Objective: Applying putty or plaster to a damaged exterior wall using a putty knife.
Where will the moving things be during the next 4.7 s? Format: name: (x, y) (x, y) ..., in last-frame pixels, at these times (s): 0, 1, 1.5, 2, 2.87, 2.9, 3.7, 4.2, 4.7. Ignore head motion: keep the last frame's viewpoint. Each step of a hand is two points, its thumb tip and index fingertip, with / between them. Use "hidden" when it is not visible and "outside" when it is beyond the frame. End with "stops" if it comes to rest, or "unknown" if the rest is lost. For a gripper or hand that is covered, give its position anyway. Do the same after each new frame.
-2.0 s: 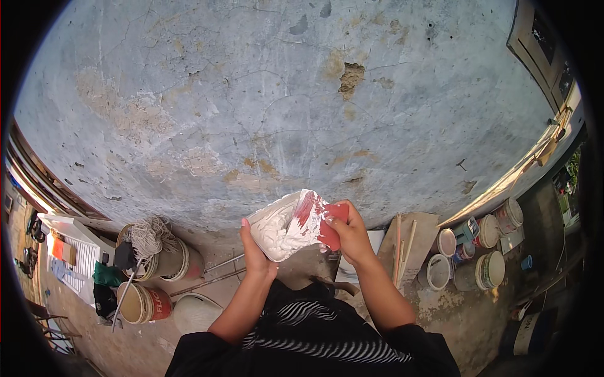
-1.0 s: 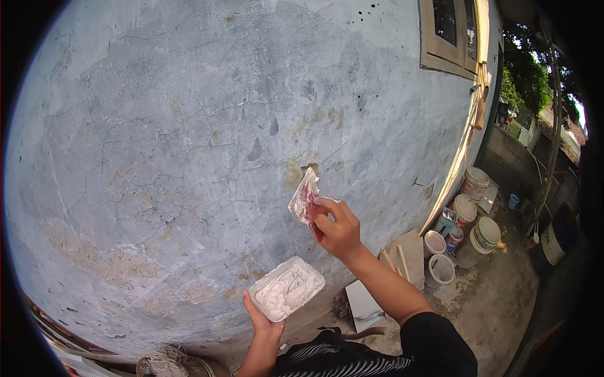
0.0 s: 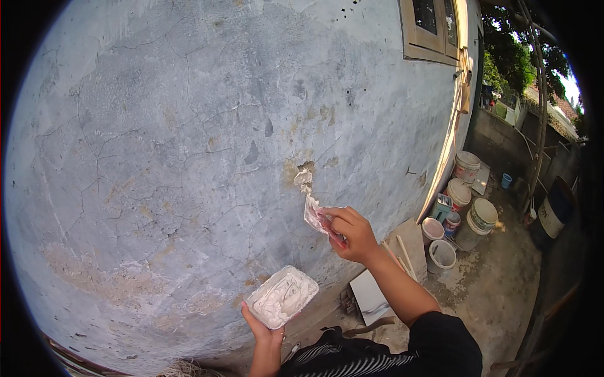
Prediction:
red plastic putty knife: (320, 219) (330, 198) (352, 208) (296, 209) (323, 203) (315, 202) (268, 227) (330, 202) (259, 228)
right hand: (328, 234)/(334, 230) (329, 207)/(328, 202) (350, 223)/(353, 211) (301, 219)/(296, 203) (327, 223)/(319, 205) (325, 220)/(317, 201) (278, 242)/(272, 221) (332, 218)/(331, 197) (266, 244)/(261, 223)

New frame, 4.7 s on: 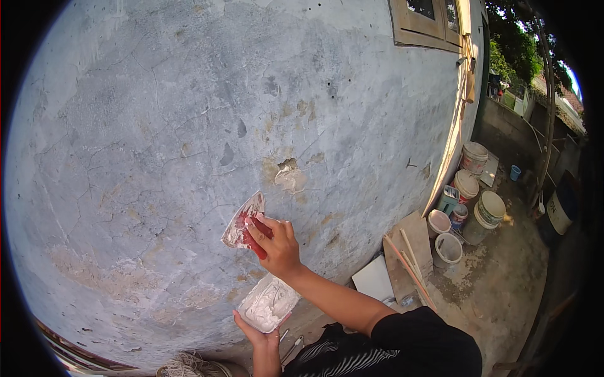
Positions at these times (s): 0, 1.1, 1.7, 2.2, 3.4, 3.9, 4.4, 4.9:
rectangular plastic tub of white putty: (270, 303) (288, 286) (289, 298) hidden (284, 308) (301, 308) (308, 307) (311, 313)
red plastic putty knife: (246, 226) (328, 259) (299, 184) (275, 187) (328, 236) (327, 277) (330, 302) (324, 283)
left hand: (231, 312)/(254, 294) (246, 298)/(267, 279) (252, 317)/(269, 295) unknown
right hand: (254, 242)/(247, 222) (339, 266)/(329, 256) (309, 197)/(304, 179) (287, 200)/(276, 184) (335, 242)/(328, 236) (336, 279)/(334, 275) (340, 304)/(341, 299) (333, 284)/(333, 282)

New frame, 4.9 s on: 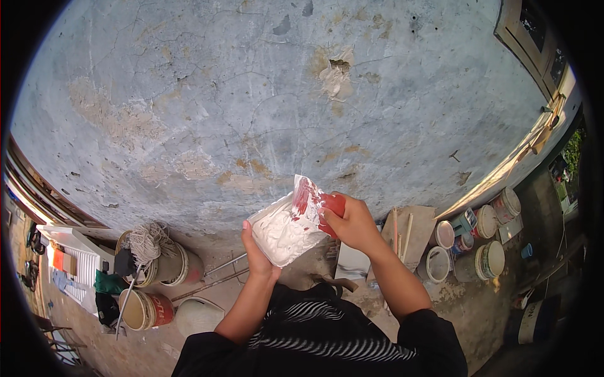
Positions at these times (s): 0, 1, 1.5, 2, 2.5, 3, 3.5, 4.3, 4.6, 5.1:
rectangular plastic tub of white putty: (286, 230) (288, 232) (291, 232) (295, 227) (288, 213) (289, 197) (280, 195) (275, 197) stops
red plastic putty knife: (315, 205) (312, 231) (337, 208) (352, 208) (363, 181) (359, 105) (314, 90) (380, 102) (379, 98) (366, 128)
left hand: (242, 219)/(275, 207) (248, 223)/(277, 213) (247, 224)/(277, 213) (248, 220)/(279, 209) (240, 207)/(274, 199) (245, 183)/(277, 181) (244, 174)/(275, 178) (235, 175)/(267, 177) unknown
right hand: (323, 212)/(324, 210) (319, 240)/(324, 239) (345, 214)/(341, 210) (364, 210)/(359, 201) (375, 191)/(370, 183) (358, 129)/(365, 112) (306, 117)/(308, 92) (382, 116)/(384, 106) (382, 110)/(383, 102) (369, 146)/(367, 136)

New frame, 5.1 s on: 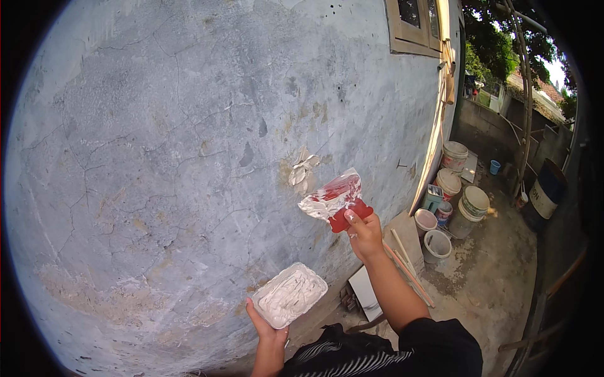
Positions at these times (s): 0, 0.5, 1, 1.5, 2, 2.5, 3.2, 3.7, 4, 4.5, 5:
rectangular plastic tub of white putty: (290, 295) (281, 285) (279, 288) (280, 290) (284, 290) (285, 292) (278, 295) (278, 295) (277, 296) (285, 296) (282, 299)
red plastic putty knife: (339, 201) (315, 294) (345, 270) (312, 177) (276, 190) (343, 173) (339, 189) (302, 168) (297, 200) (317, 219) (284, 174)
left hand: (245, 299)/(271, 283) (235, 296)/(259, 277) (235, 299)/(261, 280) (236, 300)/(264, 281) (243, 298)/(268, 281) (242, 301)/(268, 283) (234, 306)/(259, 287) (236, 305)/(260, 287) (234, 306)/(260, 287) (243, 302)/(270, 286) (240, 307)/(267, 287)
right hand: (350, 213)/(343, 206) (339, 296)/(318, 292) (363, 266)/(350, 263) (323, 197)/(318, 180) (285, 217)/(280, 195) (352, 183)/(346, 177) (345, 193)/(342, 190) (312, 192)/(305, 173) (304, 224)/(295, 205) (328, 238)/(322, 223) (288, 203)/(281, 181)

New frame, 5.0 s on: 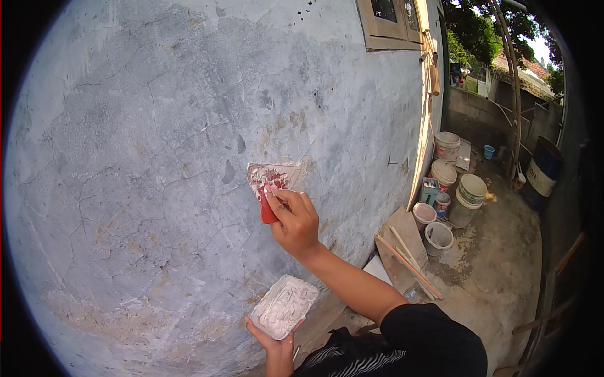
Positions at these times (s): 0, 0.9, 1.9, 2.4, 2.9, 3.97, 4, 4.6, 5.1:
rectangular plastic tub of white putty: (284, 307) (280, 308) (279, 307) (292, 305) (292, 309) (318, 300) (319, 300) (329, 303) (325, 301)
red plastic putty knife: (270, 186) (297, 172) (281, 186) (266, 214) (337, 170) (339, 286) (339, 286) (339, 271) (352, 255)
left hand: (243, 318)/(268, 297) (240, 320)/(264, 299) (240, 321)/(262, 299) (253, 322)/(272, 301) (255, 331)/(272, 307) (281, 324)/(294, 298) (281, 324)/(294, 299) (296, 320)/(309, 298) (291, 323)/(303, 300)
right hand: (277, 213)/(268, 193) (301, 197)/(295, 178) (286, 214)/(281, 195) (279, 216)/(274, 211) (342, 182)/(339, 169) (357, 277)/(350, 274) (358, 281)/(351, 278) (345, 266)/(339, 268) (362, 251)/(356, 251)

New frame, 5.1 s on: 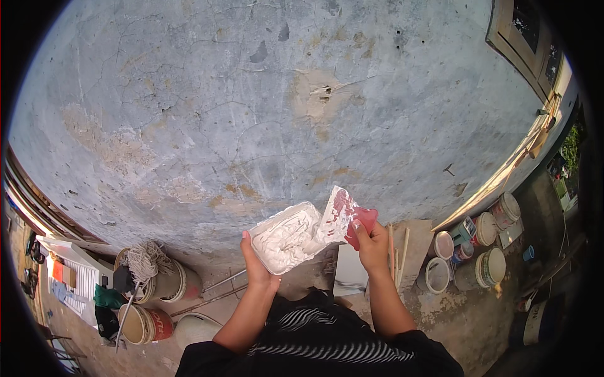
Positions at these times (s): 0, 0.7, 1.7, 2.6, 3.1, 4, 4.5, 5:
rectangular plastic tub of white putty: (288, 238) (295, 243) hidden (276, 237) (274, 235) (279, 234) (288, 228) (283, 226)
red plastic putty knife: (344, 218) (345, 219) (311, 126) (358, 118) (327, 106) (385, 120) (320, 220) (308, 237)
right hand: (356, 222)/(351, 217) (357, 220)/(351, 215) (318, 150)/(311, 134) (361, 136)/(360, 126) (338, 107)/(334, 106) (395, 125)/(391, 122) (335, 232)/(329, 221) (330, 246)/(314, 243)

